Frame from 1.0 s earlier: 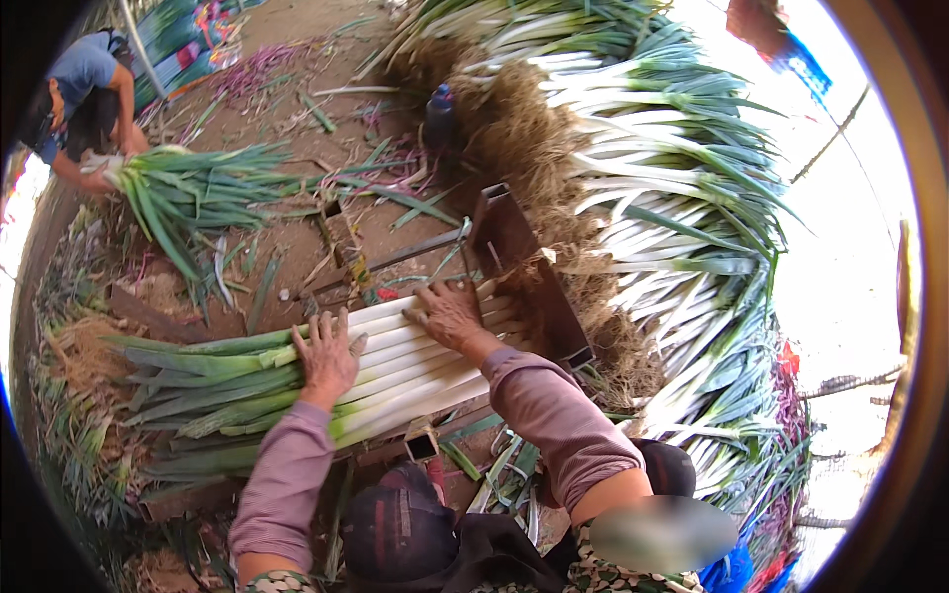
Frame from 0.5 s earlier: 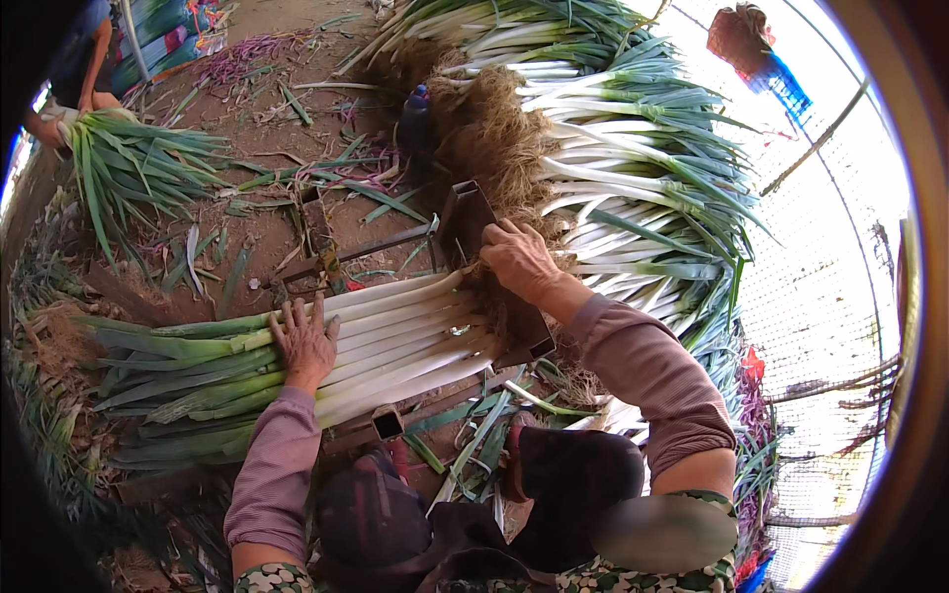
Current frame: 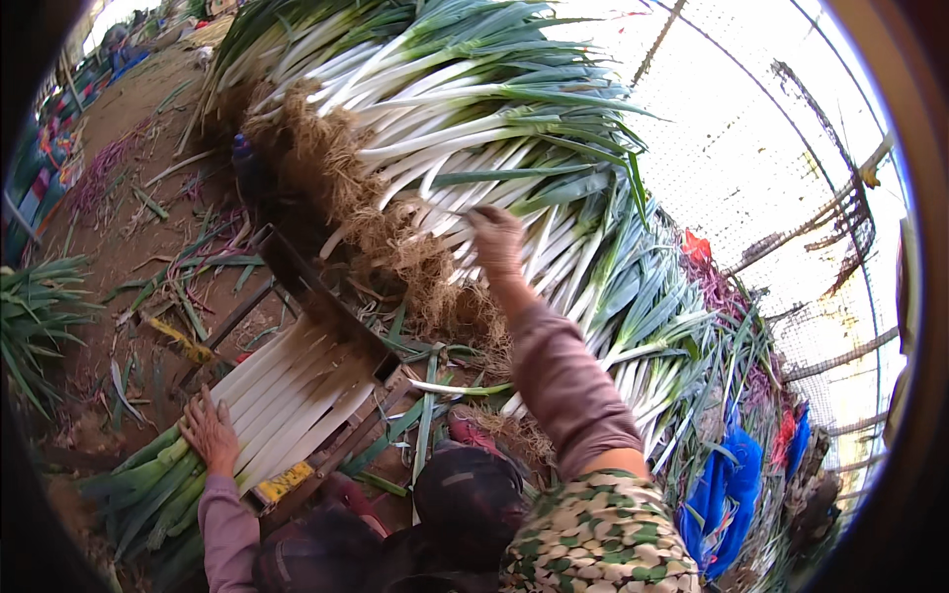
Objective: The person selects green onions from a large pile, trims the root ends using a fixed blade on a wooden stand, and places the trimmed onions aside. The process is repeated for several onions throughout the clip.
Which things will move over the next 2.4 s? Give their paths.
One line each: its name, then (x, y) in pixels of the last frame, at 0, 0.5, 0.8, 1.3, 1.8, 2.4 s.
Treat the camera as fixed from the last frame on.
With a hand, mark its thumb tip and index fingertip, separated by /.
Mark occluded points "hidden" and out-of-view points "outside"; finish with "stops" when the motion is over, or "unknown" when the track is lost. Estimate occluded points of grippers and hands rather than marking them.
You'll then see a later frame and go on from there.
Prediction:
small bunch of green onions: (477, 130) (477, 130) (477, 130) (477, 130) (480, 133) (517, 192)
left hand: (221, 406)/(201, 386) (205, 413)/(192, 391) (195, 420)/(181, 399) (201, 420)/(184, 402) (204, 421)/(187, 398) (214, 422)/(196, 401)
right hand: (461, 227)/(458, 226) (547, 283)/(553, 286) (537, 266)/(546, 263) (529, 260)/(546, 245) (425, 142)/(447, 159) (485, 194)/(486, 197)

